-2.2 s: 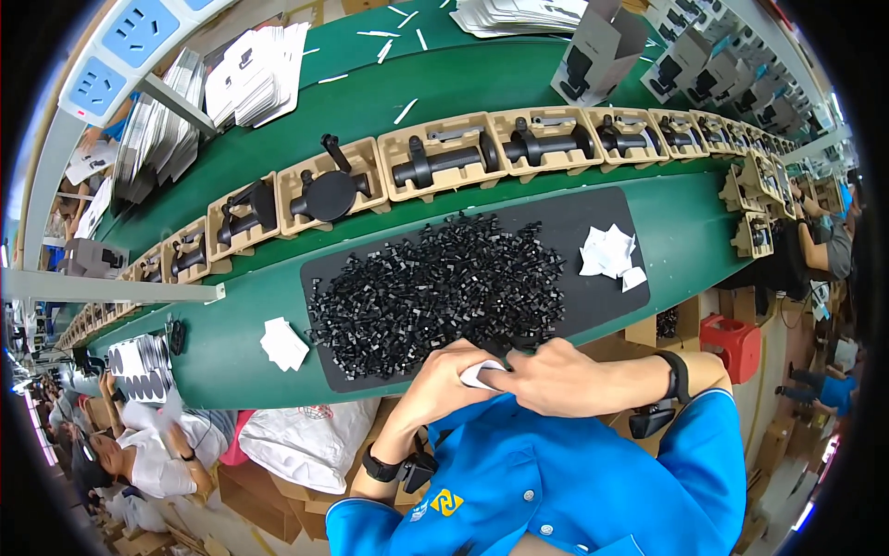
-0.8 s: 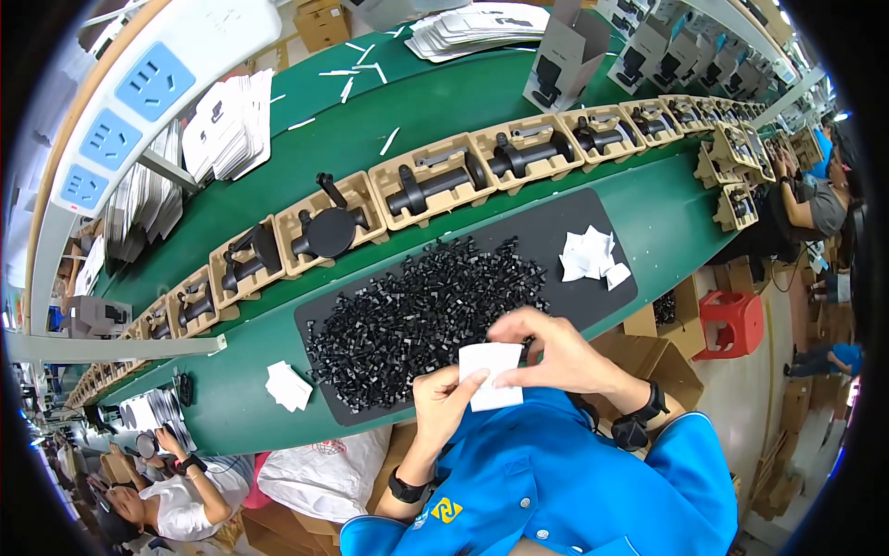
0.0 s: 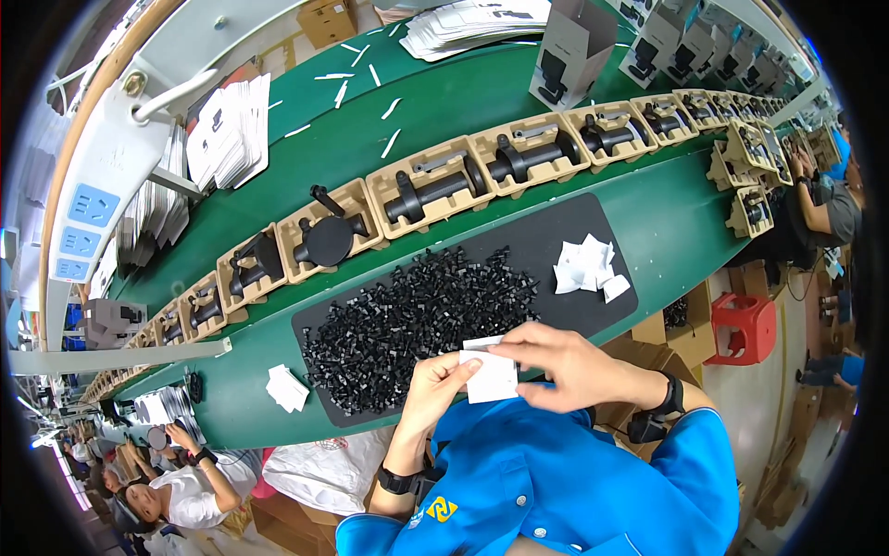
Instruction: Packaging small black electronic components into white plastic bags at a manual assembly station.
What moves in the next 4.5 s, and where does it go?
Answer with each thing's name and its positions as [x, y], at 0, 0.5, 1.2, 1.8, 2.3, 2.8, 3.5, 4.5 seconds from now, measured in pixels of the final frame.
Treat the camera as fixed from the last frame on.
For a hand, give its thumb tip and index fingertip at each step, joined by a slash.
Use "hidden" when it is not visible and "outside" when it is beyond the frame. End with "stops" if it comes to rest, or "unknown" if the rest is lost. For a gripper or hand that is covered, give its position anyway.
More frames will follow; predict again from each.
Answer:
small white bag: [490, 373] [488, 353] [559, 139] hidden hidden hidden hidden hidden
small white bag: hidden hidden [382, 349] [237, 328] hidden hidden hidden hidden
left hand: [475, 359]/[488, 356] [479, 340]/[486, 337] [381, 338]/[366, 318] [248, 315]/[245, 312] [291, 255]/[276, 241] [293, 252]/[280, 238] [295, 252]/[276, 237] [260, 295]/[240, 284]
right hand: [517, 372]/[497, 353] [495, 349]/[506, 345] [566, 145]/[571, 147] [432, 211]/[445, 206] [354, 226]/[379, 220] [369, 191]/[376, 183] [402, 208]/[397, 183] [280, 234]/[285, 213]

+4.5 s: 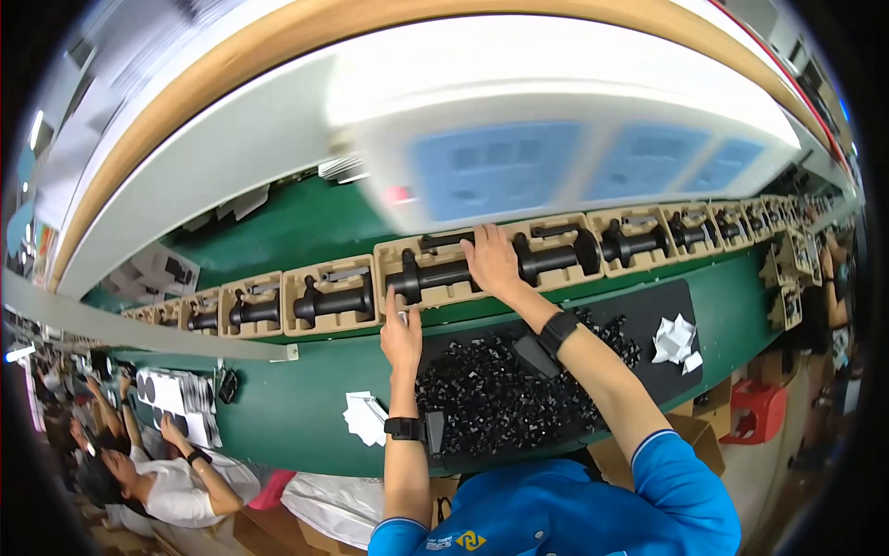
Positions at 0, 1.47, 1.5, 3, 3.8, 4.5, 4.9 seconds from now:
small white bag: hidden hidden hidden [502, 450] [573, 477] [509, 455] [494, 451]
left hand: [418, 305]/[389, 285] [415, 307]/[404, 291] [413, 306]/[402, 290] [518, 437]/[513, 404] [573, 472]/[584, 466] [529, 469]/[526, 456] [518, 461]/[515, 447]
right hand: [467, 245]/[478, 224] [487, 261]/[484, 247] [486, 262]/[483, 247] [519, 461]/[516, 416] [585, 476]/[584, 463] [576, 366]/[570, 360] [560, 368]/[561, 361]

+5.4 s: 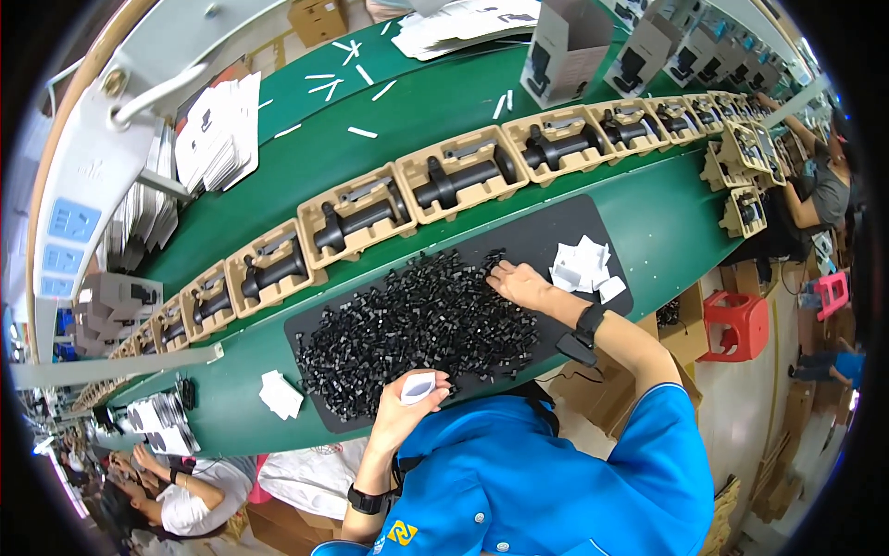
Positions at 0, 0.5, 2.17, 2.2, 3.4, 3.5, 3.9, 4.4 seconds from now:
small white bag: [418, 386] [427, 399] [428, 419] [424, 420] [508, 339] [521, 330] [613, 148] hidden
left hand: [445, 393]/[441, 375] [451, 405]/[451, 385] [405, 410]/[430, 406] [401, 409]/[429, 406] [502, 316]/[508, 322] [515, 302]/[519, 310] [405, 271]/[403, 260] [278, 400]/[273, 392]
right hand: [502, 288]/[498, 281] [451, 405]/[441, 381] [456, 417]/[428, 410] [455, 420]/[425, 412] [521, 337]/[534, 332] [530, 333]/[543, 328] [614, 164]/[622, 169] [590, 146]/[592, 149]

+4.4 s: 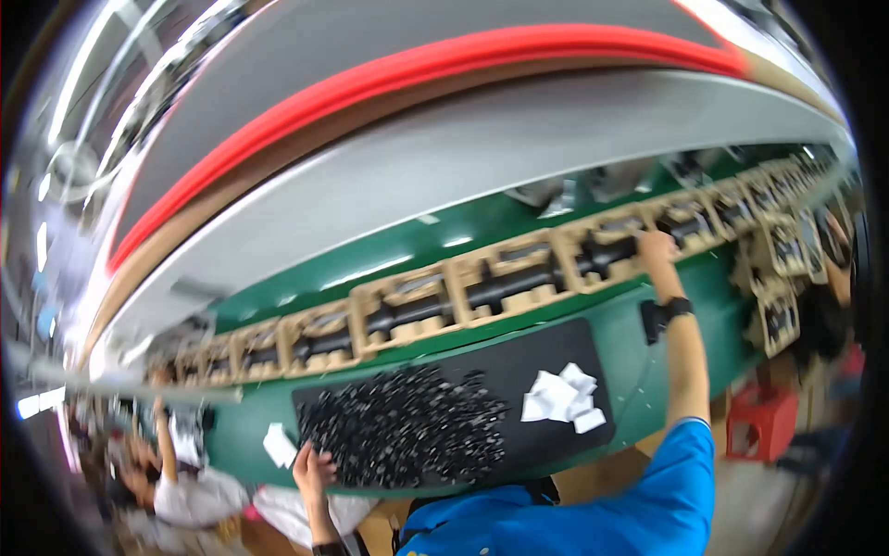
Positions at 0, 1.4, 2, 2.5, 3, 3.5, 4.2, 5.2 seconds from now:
small white bag: [589, 420] [579, 414] [563, 420] [572, 426] [563, 266] hidden hidden hidden
small stack of white bags: hidden [278, 435] [276, 430] [321, 438] [336, 452] [340, 461] [342, 478] [333, 513]
left hand: [312, 452]/[308, 442] [269, 428]/[240, 424] [275, 425]/[255, 414] [326, 437]/[289, 414] [344, 454]/[303, 428] [337, 460]/[317, 429] [351, 486]/[350, 443] [339, 529]/[350, 509]
right hand: [644, 243]/[646, 246] [589, 412]/[601, 402] [563, 428]/[578, 415] [577, 424]/[581, 416] [569, 274]/[579, 274] [560, 268]/[567, 269] [358, 503]/[332, 457] [334, 526]/[339, 517]

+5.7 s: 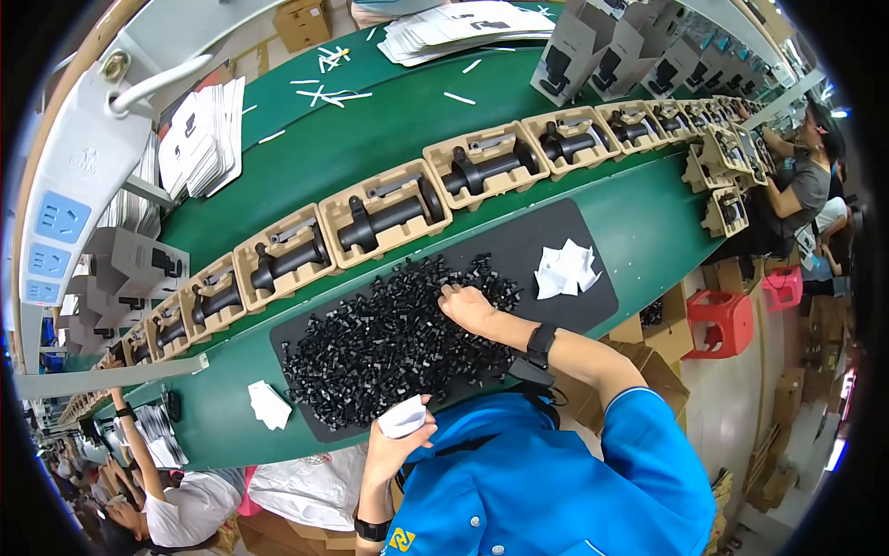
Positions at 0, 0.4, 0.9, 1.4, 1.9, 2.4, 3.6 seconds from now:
small stack of white bags: [403, 416] [421, 408] [420, 434] [424, 445] [390, 447] [413, 385] [363, 347]
small white bag: [404, 421] [426, 411] [430, 440] [435, 450] [441, 444] [460, 407] [533, 143]
left hand: [435, 427]/[428, 399] [452, 422]/[442, 375] [442, 454]/[446, 397] [446, 467]/[441, 388] [430, 447]/[406, 396] [424, 393]/[432, 363] [358, 333]/[369, 333]
right hand: [453, 307]/[454, 302] [453, 406]/[446, 389] [477, 443]/[455, 430] [466, 455]/[464, 444] [454, 438]/[431, 418] [490, 399]/[461, 392] [537, 150]/[546, 153]

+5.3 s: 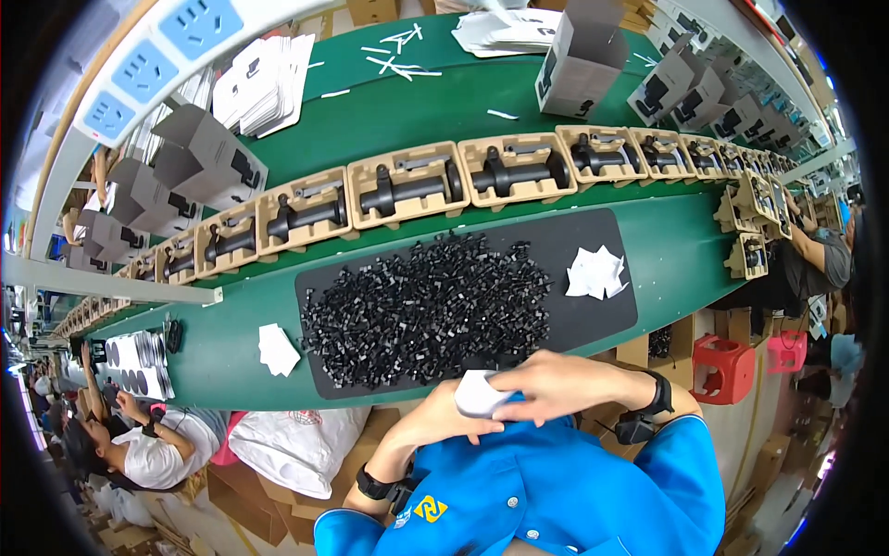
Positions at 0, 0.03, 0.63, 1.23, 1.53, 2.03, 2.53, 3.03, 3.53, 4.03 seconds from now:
small stack of white bags: [476, 392] [475, 393] [407, 378] [416, 366] [436, 378] [438, 398] [395, 386] [416, 347] [427, 347] [367, 301]
small white bag: [481, 399] [479, 399] [409, 383] [419, 371] [441, 385] [446, 403] [440, 393] [463, 373] [472, 360] [562, 169]
left hand: [500, 425]/[505, 394] [496, 427]/[501, 394] [434, 398]/[428, 363] [447, 387]/[444, 351] [466, 404]/[468, 356] [455, 417]/[474, 374] [440, 396]/[418, 336] [431, 360]/[442, 329] [461, 366]/[454, 336] [378, 293]/[385, 287]
right hand: [506, 414]/[493, 406] [503, 422]/[492, 411] [484, 280]/[496, 272] [488, 288]/[479, 284] [471, 396]/[458, 380] [483, 414]/[460, 394] [464, 404]/[444, 363] [495, 377]/[466, 363] [487, 365]/[493, 356] [567, 179]/[573, 185]

